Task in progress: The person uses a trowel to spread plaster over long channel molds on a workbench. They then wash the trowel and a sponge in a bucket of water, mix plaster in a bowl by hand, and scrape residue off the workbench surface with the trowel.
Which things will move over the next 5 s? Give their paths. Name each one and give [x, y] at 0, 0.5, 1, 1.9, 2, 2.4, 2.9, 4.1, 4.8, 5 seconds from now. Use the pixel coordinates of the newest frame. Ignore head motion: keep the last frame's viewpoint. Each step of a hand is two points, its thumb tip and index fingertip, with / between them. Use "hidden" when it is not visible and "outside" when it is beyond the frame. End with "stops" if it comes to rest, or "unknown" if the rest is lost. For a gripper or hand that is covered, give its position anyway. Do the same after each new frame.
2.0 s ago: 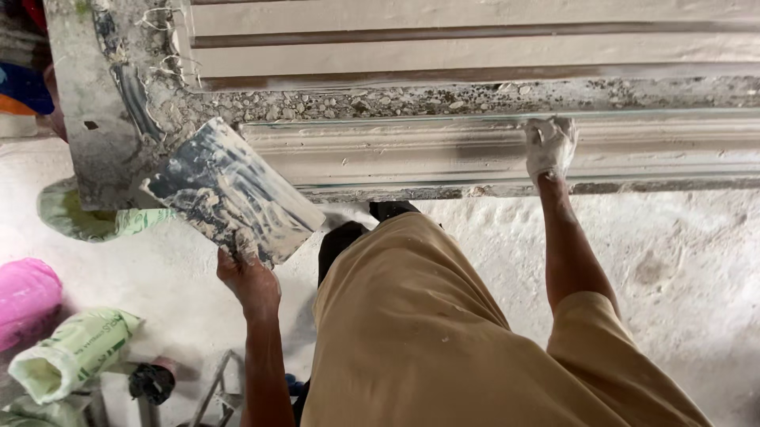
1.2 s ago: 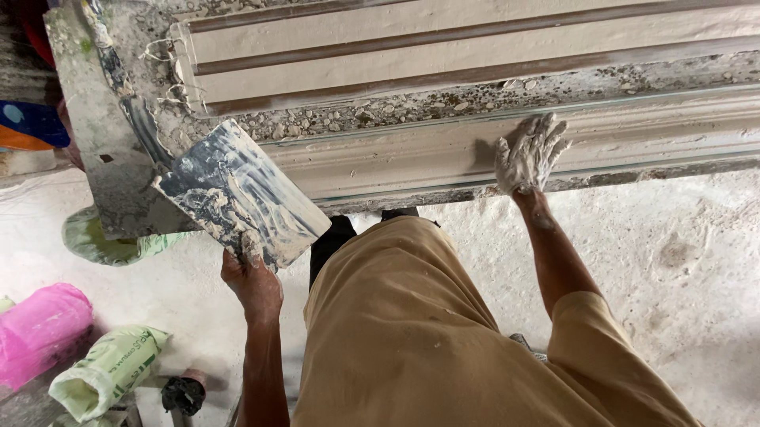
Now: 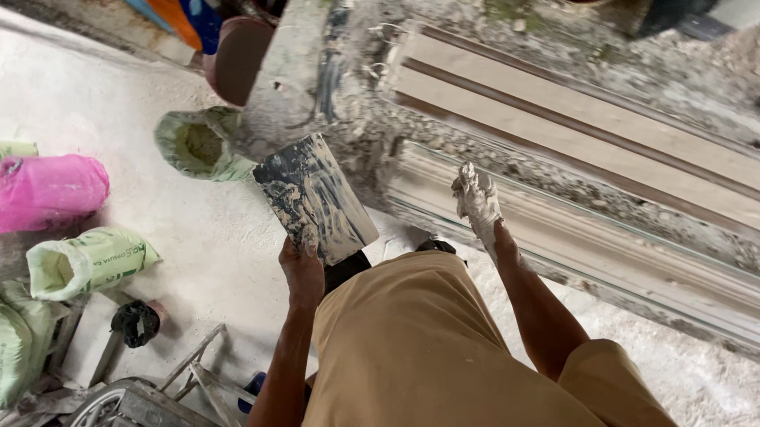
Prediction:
flat rectangular metal trowel: [315, 199] [111, 191] [95, 149] [241, 63] [249, 61] hidden hidden hidden hidden hidden
left hand: [309, 238]/[313, 228] [110, 222]/[112, 214] [80, 172]/[93, 173] [243, 73]/[239, 58] [257, 80]/[255, 68] [283, 66]/[283, 68] [280, 78]/[276, 67] [273, 65]/[271, 61] [271, 79]/[279, 81] [275, 61]/[280, 62]
right hand: [465, 165]/[455, 182] [254, 141]/[257, 128] [189, 116]/[193, 103] [271, 87]/[274, 80] [277, 88]/[281, 81] [275, 78]/[278, 70] [265, 90]/[267, 81] [260, 65]/[266, 58] [265, 57]/[272, 51] [263, 58]/[272, 53]

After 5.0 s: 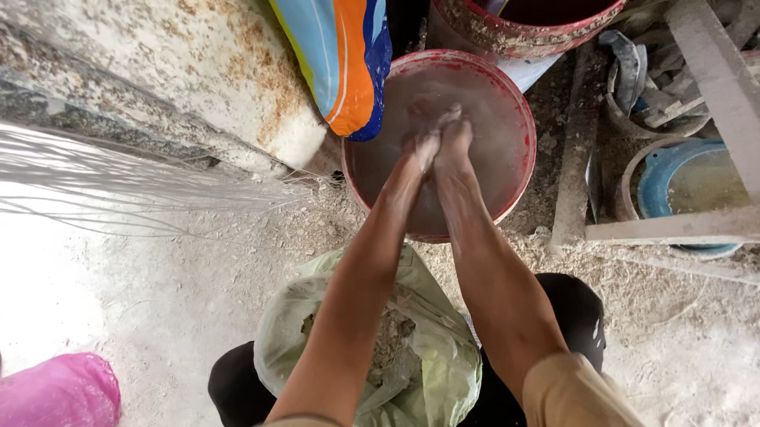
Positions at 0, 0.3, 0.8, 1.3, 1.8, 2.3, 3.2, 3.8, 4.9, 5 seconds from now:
flat rectangular metal trowel: hidden hidden hidden hidden hidden hidden [427, 131] [432, 126] [411, 171] [408, 176]
green scrub brush: hidden hidden hidden hidden hidden hidden hidden hidden [435, 141] [427, 159]
left hand: [457, 114]/[448, 120] [434, 134]/[423, 126] [435, 164]/[431, 154] [413, 167]/[410, 159] [417, 178]/[416, 175] [422, 175]/[421, 175] [420, 158]/[417, 160] [418, 150]/[416, 147] [421, 164]/[416, 152] [427, 153]/[420, 147]
right hand: [422, 115]/[439, 100] [399, 131]/[410, 111] [396, 121]/[424, 98] [405, 165]/[426, 147] [421, 176]/[437, 156] [439, 187]/[451, 166] [444, 200]/[452, 176] [409, 199]/[415, 174] [429, 132]/[438, 130] [419, 144]/[432, 146]

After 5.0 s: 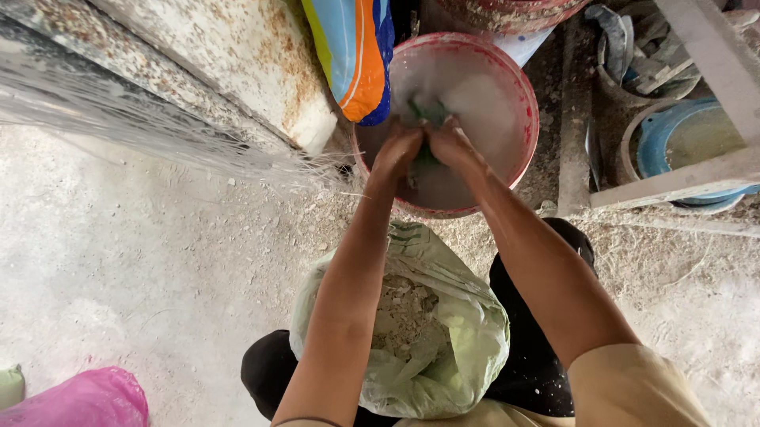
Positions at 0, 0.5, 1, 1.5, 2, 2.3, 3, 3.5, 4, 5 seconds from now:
flat rectangular metal trowel: [412, 145] [415, 138] [423, 131] [439, 128] [434, 133] [435, 144] [435, 122] [433, 127] [466, 133] [431, 154]
green scrub brush: [429, 126] [438, 132] [451, 132] [482, 113] [469, 110] [451, 124] [470, 157] [485, 139] [498, 95] [459, 129]
left hand: [428, 120]/[420, 117] [427, 123]/[418, 100] [435, 125]/[425, 100] [446, 125]/[441, 103] [438, 135]/[419, 121] [436, 139]/[433, 116] [433, 114]/[418, 94] [421, 127]/[416, 104] [449, 150]/[416, 113] [442, 139]/[448, 124]
right hand: [421, 111]/[432, 113] [426, 124]/[439, 102] [445, 117]/[466, 94] [469, 105]/[476, 106] [451, 116]/[476, 100] [438, 126]/[444, 129] [450, 130]/[452, 136] [475, 109]/[473, 115] [490, 98]/[508, 68] [448, 130]/[452, 119]

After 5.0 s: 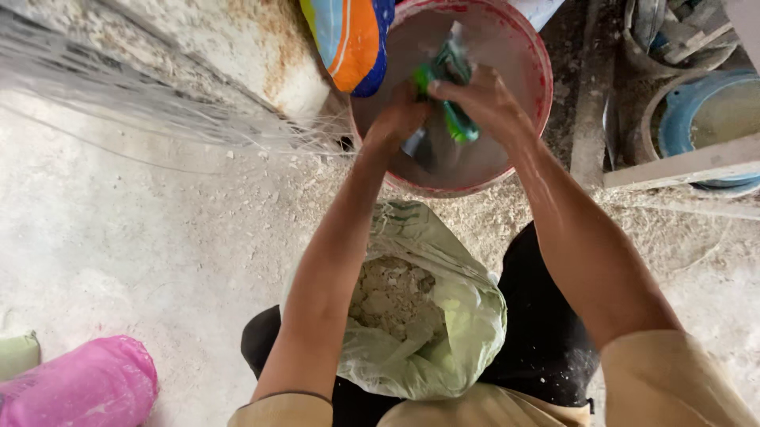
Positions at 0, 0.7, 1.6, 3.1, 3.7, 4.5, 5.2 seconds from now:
green scrub brush: [449, 89] [436, 86] [435, 120] [443, 77] [451, 85] [428, 91] [455, 81]
left hand: [432, 101]/[439, 85] [431, 90]/[434, 67] [416, 68]/[399, 46] [415, 58]/[417, 45] [407, 52]/[399, 44] [400, 48]/[403, 48] [412, 47]/[415, 32]
right hand: [435, 90]/[443, 78] [424, 73]/[432, 67] [421, 99]/[438, 99] [428, 54]/[436, 56] [436, 60]/[453, 77] [414, 75]/[440, 86] [446, 51]/[447, 63]

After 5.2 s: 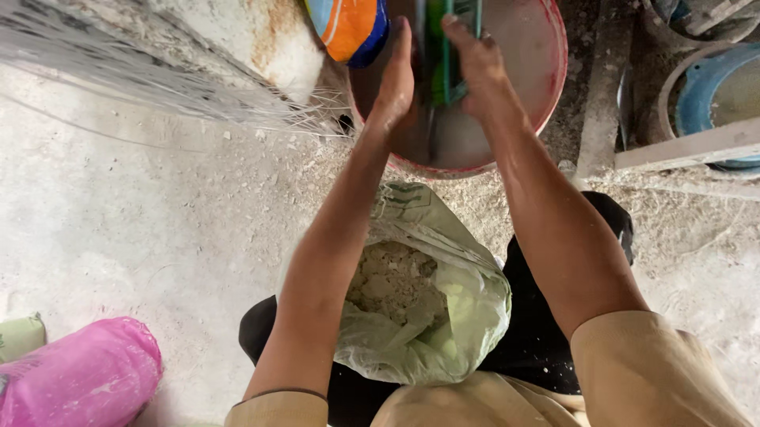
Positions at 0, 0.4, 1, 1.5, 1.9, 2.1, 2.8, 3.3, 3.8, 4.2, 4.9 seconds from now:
flat rectangular metal trowel: [424, 81] [448, 69] [425, 81] [438, 94] [436, 72] [432, 67] [437, 77] [443, 90] [456, 87] [438, 65] [433, 50]
green scrub brush: [455, 50] [517, 10] [444, 34] [452, 45] [470, 41] [458, 84] [476, 45] [454, 44] [450, 61] [447, 75] [494, 71]
left hand: [409, 11]/outside [445, 41]/[423, 31] [424, 27]/[425, 23] [429, 32]/[432, 35] [425, 25]/[424, 32] [422, 16]/[420, 25] [431, 28]/[426, 49] [410, 16]/[431, 48] [446, 47]/[450, 42] [406, 25]/[411, 21] [403, 13]/[409, 39]
right hand: [446, 15]/[447, 30] outside [432, 34]/[442, 35] [436, 31]/[444, 29] [450, 36]/[467, 49] [445, 61]/[453, 60] [468, 22]/[469, 32] [431, 33]/[455, 14] unknown

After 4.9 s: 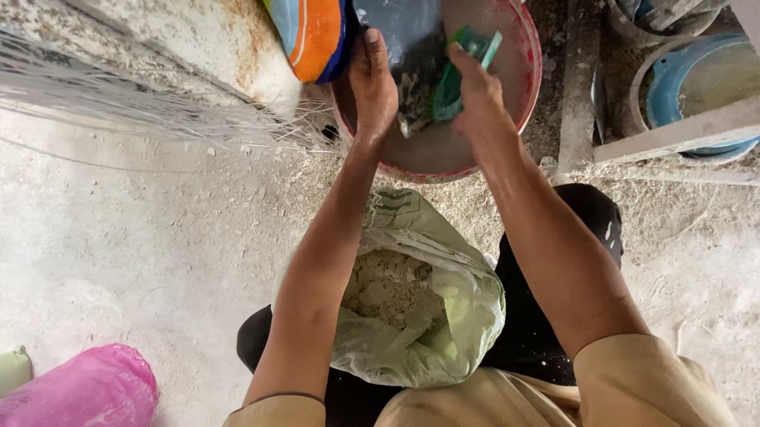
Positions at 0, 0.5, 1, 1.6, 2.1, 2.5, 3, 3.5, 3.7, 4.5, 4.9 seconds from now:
flat rectangular metal trowel: [404, 57] [437, 39] [443, 64] [410, 97] [415, 104] [402, 94] [405, 105] [409, 87] [409, 80] [414, 92] [401, 97]
green scrub brush: [464, 74] [510, 11] [492, 19] [441, 52] [439, 51] [437, 58] [424, 68] [433, 83] [463, 61] [435, 55] [409, 70]
left hand: [372, 23]/[380, 47] [410, 69]/[364, 39] [423, 91]/[414, 75] [420, 90]/[412, 66] [415, 95]/[416, 47] [409, 91]/[413, 46] [401, 63]/[403, 51] [389, 46]/[390, 40] [390, 41]/[393, 35] [389, 38]/[386, 57] [347, 35]/[388, 29]
right hand: [458, 48]/[469, 70] [492, 18]/outside outside [420, 27]/[441, 39] [420, 12]/[437, 21] [425, 23]/[445, 45] [408, 33]/[430, 39] [413, 60]/[432, 69] [460, 22]/[466, 33] [426, 21]/[448, 36] [395, 71]/[421, 48]

